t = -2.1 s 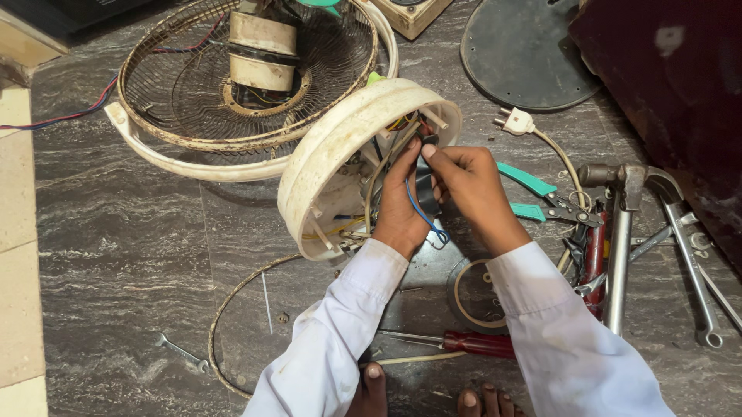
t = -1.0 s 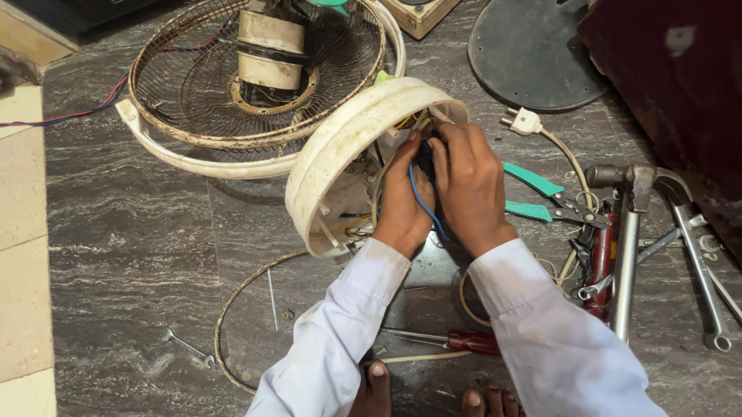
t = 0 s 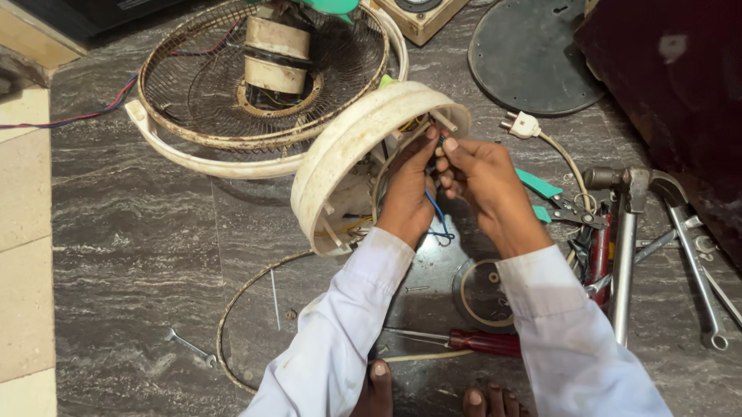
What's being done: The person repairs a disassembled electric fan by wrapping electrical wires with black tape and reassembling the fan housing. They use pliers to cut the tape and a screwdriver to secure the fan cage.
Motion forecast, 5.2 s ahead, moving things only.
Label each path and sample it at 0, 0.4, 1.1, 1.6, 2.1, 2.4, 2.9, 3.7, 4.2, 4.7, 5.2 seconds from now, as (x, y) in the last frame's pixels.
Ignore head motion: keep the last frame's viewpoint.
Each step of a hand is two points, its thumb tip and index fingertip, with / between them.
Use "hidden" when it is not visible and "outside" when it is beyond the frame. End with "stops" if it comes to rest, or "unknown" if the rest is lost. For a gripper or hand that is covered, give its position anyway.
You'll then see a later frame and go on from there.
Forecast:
strip of black electrical tape: (441, 141) (440, 147) (443, 141) (445, 141) (441, 141) (446, 136) (457, 128) (433, 148) stops
bunch of fan wires with blue lead: (434, 203) (431, 205) (434, 212) (434, 211) (432, 212) (436, 212) (434, 217) (424, 212) (428, 214) stops
left hand: (434, 137)/(442, 134) (432, 139)/(435, 127) (431, 143)/(433, 132) (434, 142)/(439, 132) (432, 142)/(438, 133) (433, 140)/(430, 130) (431, 146)/(428, 131) (425, 156)/(429, 139) (427, 154)/(426, 142) (431, 149)/(426, 137) (432, 148)/(426, 137)
right hand: (448, 143)/(441, 160) (429, 162)/(435, 156) (454, 137)/(446, 138) (459, 131)/(449, 145) (452, 135)/(443, 137) (454, 141)/(449, 139) (446, 151)/(445, 148) (441, 182)/(433, 160) (433, 169)/(433, 169) (440, 152)/(449, 148) (465, 158)/(450, 166)

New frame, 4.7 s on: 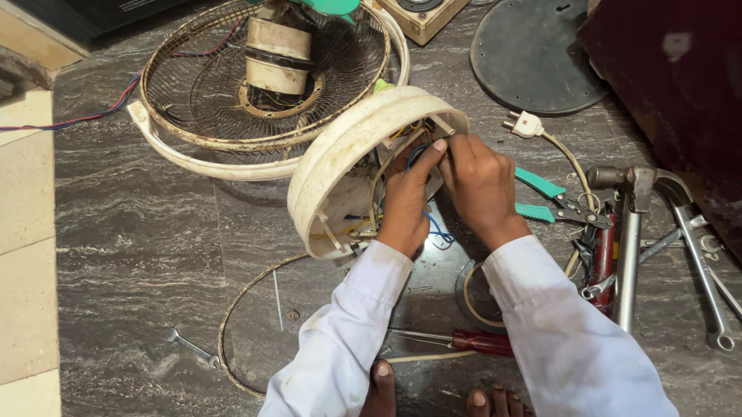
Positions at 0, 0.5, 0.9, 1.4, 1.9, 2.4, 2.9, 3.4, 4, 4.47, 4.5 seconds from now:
strip of black electrical tape: (438, 149) (440, 148) (440, 146) (459, 135) (429, 148) (439, 149) (437, 148) (436, 148) (442, 144) (431, 151) (431, 151)
bunch of fan wires with blue lead: (432, 219) (435, 216) (429, 216) (432, 214) (426, 203) (433, 215) (435, 215) (436, 219) stops
left hand: (434, 150)/(429, 137) (435, 149)/(429, 138) (424, 150)/(428, 140) (425, 151)/(427, 140) (413, 152)/(419, 143) (433, 153)/(434, 142) (438, 145)/(434, 133) (429, 143)/(427, 143) (426, 145)/(427, 149) (424, 151)/(426, 145) (423, 151)/(425, 143)
right hand: (443, 153)/(453, 149) (468, 158)/(453, 167) (454, 152)/(445, 154) (446, 155)/(445, 146) (439, 179)/(432, 155) (444, 172)/(454, 160) (441, 156)/(452, 159) (454, 146)/(435, 166) (445, 149)/(437, 150) (449, 163)/(442, 143) (450, 163)/(442, 142)

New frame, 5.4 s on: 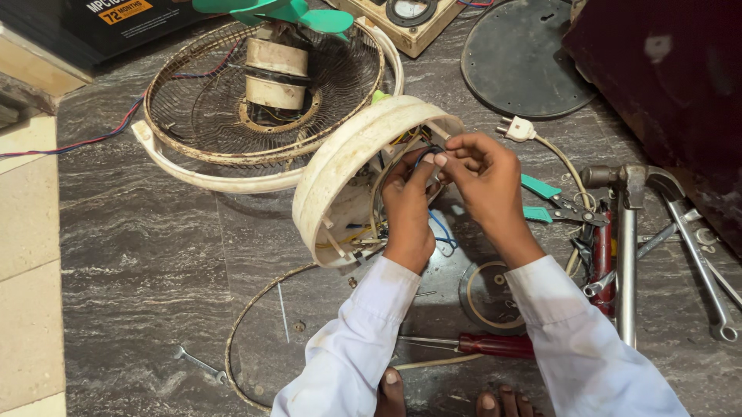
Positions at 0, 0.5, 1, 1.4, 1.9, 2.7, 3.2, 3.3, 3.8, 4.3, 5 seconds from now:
bunch of fan wires with blue lead: (438, 221) (436, 214) (436, 215) (435, 206) (431, 208) (432, 211) (439, 223) stops
left hand: (429, 160)/(429, 152) (422, 156)/(426, 145) (424, 157)/(427, 145) (422, 159)/(425, 153) (420, 158)/(422, 164) (420, 156)/(420, 166) (416, 147)/(431, 151) (417, 149)/(433, 150) (430, 146)/(437, 142) (430, 149)/(438, 145) (431, 145)/(447, 145)
right hand: (439, 160)/(446, 148) (440, 163)/(436, 151) (435, 153)/(447, 151) (434, 154)/(434, 161) (455, 141)/(438, 166) (450, 145)/(446, 144) (440, 161)/(437, 153) (442, 163)/(438, 153) (438, 166)/(441, 149) (444, 164)/(444, 154) (445, 161)/(438, 169)

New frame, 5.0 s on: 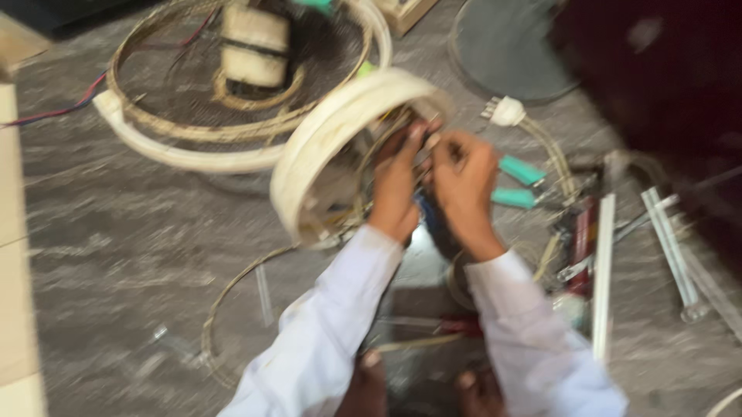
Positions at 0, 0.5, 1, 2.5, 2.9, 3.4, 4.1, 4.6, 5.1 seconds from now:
cream plastic fan base: (356, 153) (356, 153) (356, 153) (356, 153) (374, 130) stops
strip of black electrical tape: (416, 133) (410, 131) hidden (410, 113) stops
bunch of fan wires with blue lead: (422, 206) (419, 210) (421, 210) (454, 133) (414, 169) (438, 183) (408, 197) stops
left hand: (415, 129)/(431, 129) (414, 137)/(430, 127) (415, 145)/(427, 127) (315, 231)/(315, 226) (318, 187)/(333, 188) (302, 183)/(321, 176) (322, 188)/(336, 184) (322, 192)/(328, 183) (324, 195)/(332, 189)
right hand: (429, 146)/(421, 154) (435, 139)/(416, 149) (426, 122)/(418, 137) (471, 150)/(477, 150) (433, 187)/(432, 205) (408, 201)/(402, 201) (381, 214)/(380, 200) (381, 219)/(375, 213) (384, 211)/(376, 204)

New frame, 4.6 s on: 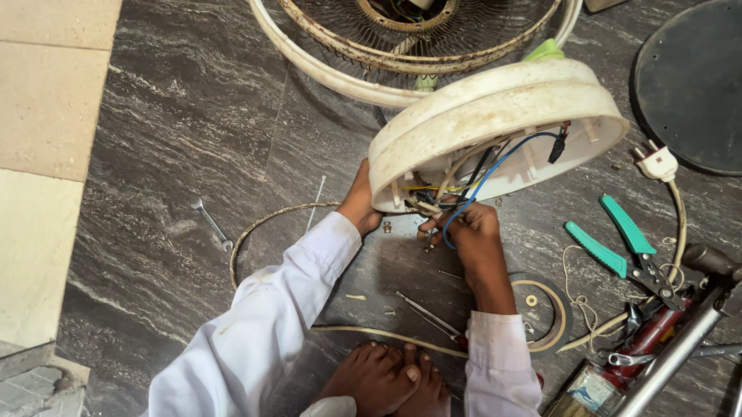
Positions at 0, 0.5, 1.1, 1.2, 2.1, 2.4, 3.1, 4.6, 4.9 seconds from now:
bunch of fan wires with blue lead: (470, 200) (476, 204) (479, 204) (480, 204) (460, 198) (458, 194) (478, 188) (469, 211) (480, 209)
left hand: (395, 157)/(404, 149) (396, 160)/(405, 156) (396, 159)/(405, 151) (396, 159)/(406, 153) (383, 150)/(405, 150) (387, 153)/(403, 152) (386, 147)/(398, 141) (406, 210)/(384, 152) (399, 206)/(387, 166)
right hand: (440, 213)/(436, 204) (448, 208)/(443, 197) (450, 206)/(439, 195) (451, 205)/(437, 200) (439, 210)/(430, 195) (438, 207)/(432, 191) (448, 216)/(441, 206) (433, 221)/(437, 211) (516, 226)/(520, 210)

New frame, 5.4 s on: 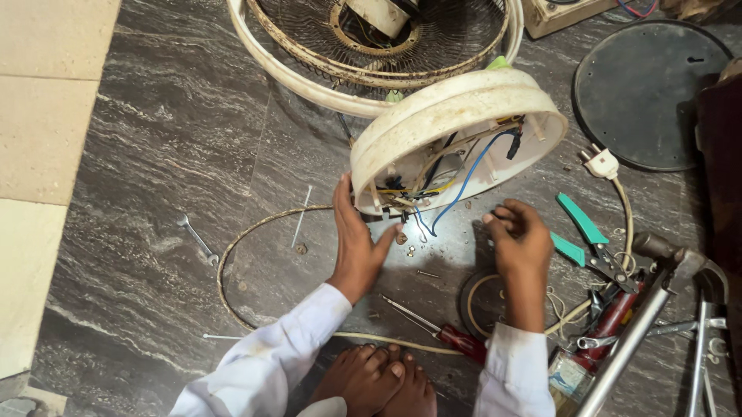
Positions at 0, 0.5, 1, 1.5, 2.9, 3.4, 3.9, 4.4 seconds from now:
bunch of fan wires with blue lead: (449, 206) (449, 206) (449, 206) (449, 206) (430, 171) (425, 171) (432, 161) (419, 186)
left hand: (402, 223)/(343, 171) (397, 214)/(350, 162) (398, 212)/(357, 164) (397, 219)/(348, 179) (402, 203)/(352, 147) (402, 198)/(372, 166) (408, 225)/(349, 166) (390, 201)/(360, 163)
right hand: (486, 218)/(505, 204) (459, 216)/(469, 203) (501, 186)/(519, 174) (520, 46)/(528, 41) (401, 185)/(402, 162) (407, 202)/(412, 193) (395, 191)/(401, 174) (430, 205)/(431, 188)

